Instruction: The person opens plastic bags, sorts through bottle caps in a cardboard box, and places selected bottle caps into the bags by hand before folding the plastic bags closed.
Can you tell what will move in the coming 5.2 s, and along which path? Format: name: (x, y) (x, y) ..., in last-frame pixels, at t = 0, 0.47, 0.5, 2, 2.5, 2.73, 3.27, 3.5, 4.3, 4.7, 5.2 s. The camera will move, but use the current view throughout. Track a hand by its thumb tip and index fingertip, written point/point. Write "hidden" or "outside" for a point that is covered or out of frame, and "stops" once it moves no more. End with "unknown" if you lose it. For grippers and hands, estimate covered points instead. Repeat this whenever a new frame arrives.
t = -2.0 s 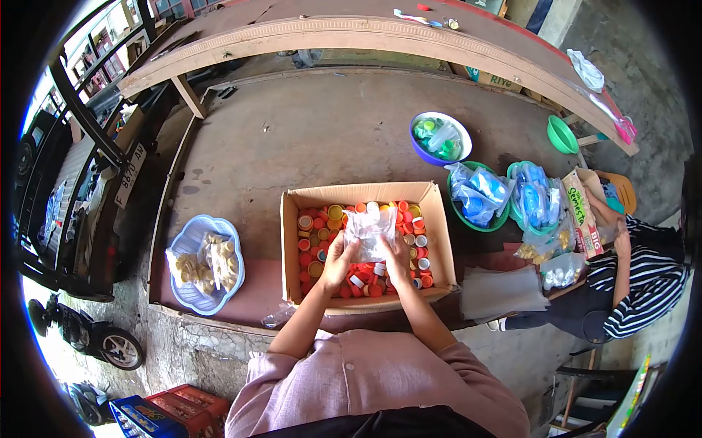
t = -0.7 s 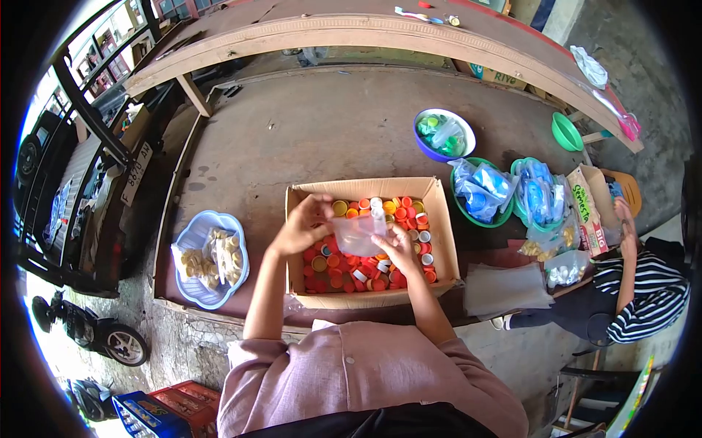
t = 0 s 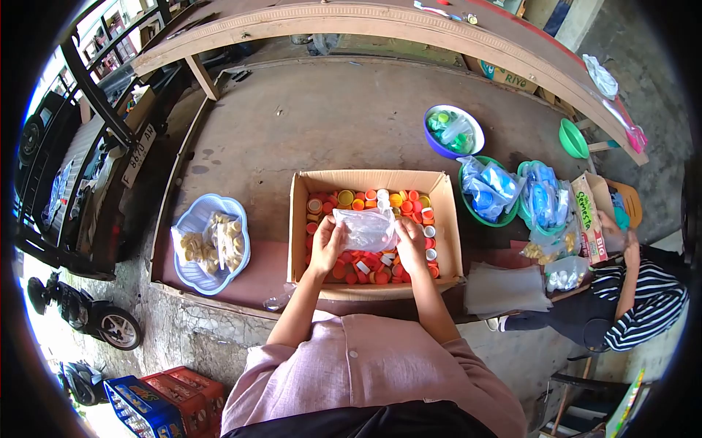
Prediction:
clear plastic bag of gold bottle caps: (365, 230) (366, 223) (367, 221) (368, 277) (371, 275) (373, 278) (371, 279) (370, 285) (369, 294) stops
left hand: (341, 220)/(341, 223) (351, 215)/(346, 215) (350, 212)/(346, 214) (337, 293)/(330, 293) (343, 303)/(342, 299) (341, 297)/(337, 291) (347, 312)/(351, 301) (345, 307)/(348, 303) (340, 303)/(344, 298) (346, 310)/(350, 298) (343, 301)/(345, 294)
right hand: (391, 223)/(390, 223) (400, 215)/(398, 212) (401, 214)/(398, 211) (399, 310)/(396, 302) (399, 305)/(400, 300) (400, 302)/(401, 298) (397, 308)/(395, 300) (396, 309)/(395, 302) (396, 307)/(396, 302) (390, 310)/(387, 303) (394, 302)/(394, 296)

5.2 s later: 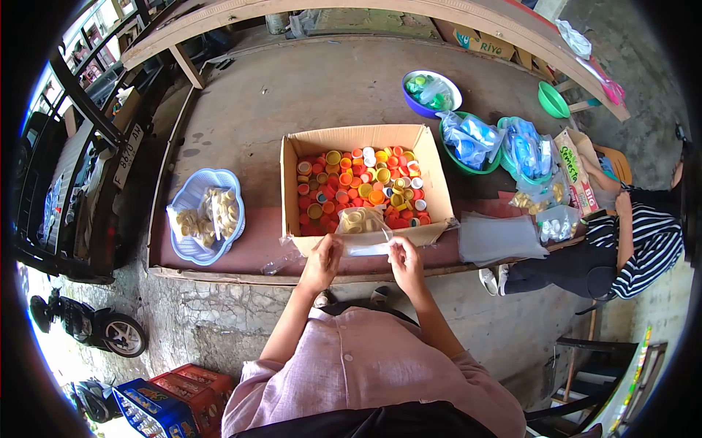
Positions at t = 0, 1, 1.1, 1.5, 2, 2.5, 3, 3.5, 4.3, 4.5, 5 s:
clear plastic bag of gold bottle caps: (361, 229) (359, 226) (360, 225) (365, 223) (357, 240) (195, 214) (207, 208) stops
empty clear plastic bag: hidden hidden hidden hidden hidden hidden hidden hidden (502, 238) (501, 236) (503, 193)
left hand: (338, 249)/(340, 241) (341, 247)/(342, 239) (340, 246)/(341, 238) (342, 242)/(336, 234) (339, 234)/(335, 228) (179, 219)/(188, 221) (184, 209)/(196, 207) (277, 198)/(252, 194) (334, 181)/(334, 179) (335, 182)/(335, 179) (348, 180)/(349, 174)
right hand: (388, 246)/(388, 239) (383, 247)/(382, 238) (383, 246)/(385, 238) (383, 243)/(387, 241) (379, 223)/(376, 237) (324, 248)/(314, 247) (350, 249)/(344, 243) (459, 183)/(459, 175) (462, 241)/(468, 239) (468, 238)/(472, 236) (502, 180)/(498, 178)

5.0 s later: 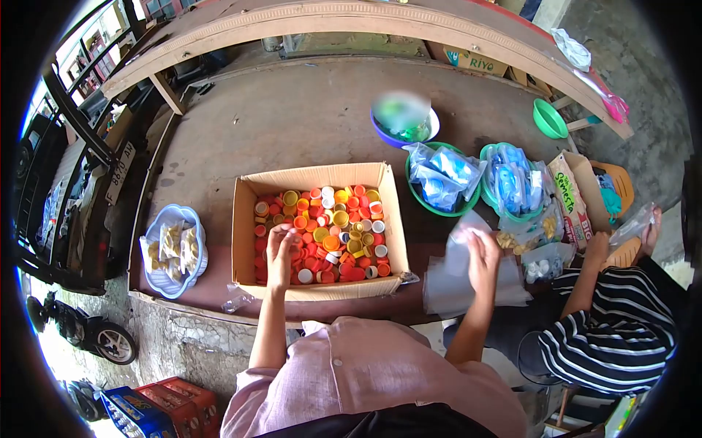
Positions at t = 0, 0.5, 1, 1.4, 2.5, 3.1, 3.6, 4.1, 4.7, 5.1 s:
empty clear plastic bag: (465, 250) (347, 211) (338, 217) (330, 219) (326, 230) (326, 238) (306, 234) (295, 244) (301, 251) (294, 244)
left hand: (289, 232)/(290, 225) (299, 225)/(297, 216) (306, 227)/(299, 221) (313, 233)/(315, 231) (308, 234)/(324, 229) (322, 258)/(300, 225) (289, 249)/(284, 244) (299, 256)/(284, 233) (305, 260)/(292, 231) (299, 257)/(270, 221)
right hand: (465, 234)/(461, 231) (303, 226)/(296, 218) (307, 236)/(310, 221) (335, 210)/(329, 208) (330, 212)/(322, 219) (329, 211)/(321, 211) (316, 225)/(324, 217) (321, 241)/(313, 229) (308, 242)/(301, 224) (319, 243)/(306, 229)

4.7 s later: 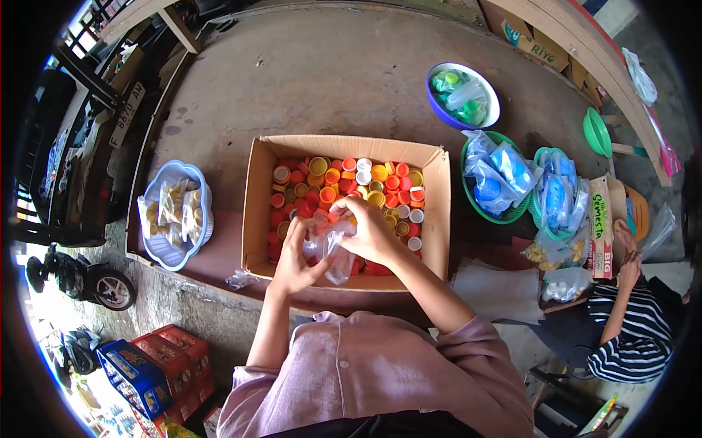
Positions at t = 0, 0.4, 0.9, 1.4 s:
empty clear plastic bag: (330, 245) (322, 235) (324, 230) (333, 240)
left hand: (334, 258)/(321, 219) (328, 254)/(295, 207) (324, 241)/(284, 198) (323, 253)/(311, 207)
right hand: (340, 234)/(334, 212) (352, 235)/(337, 215) (352, 182)/(347, 186) (398, 170)/(393, 167)

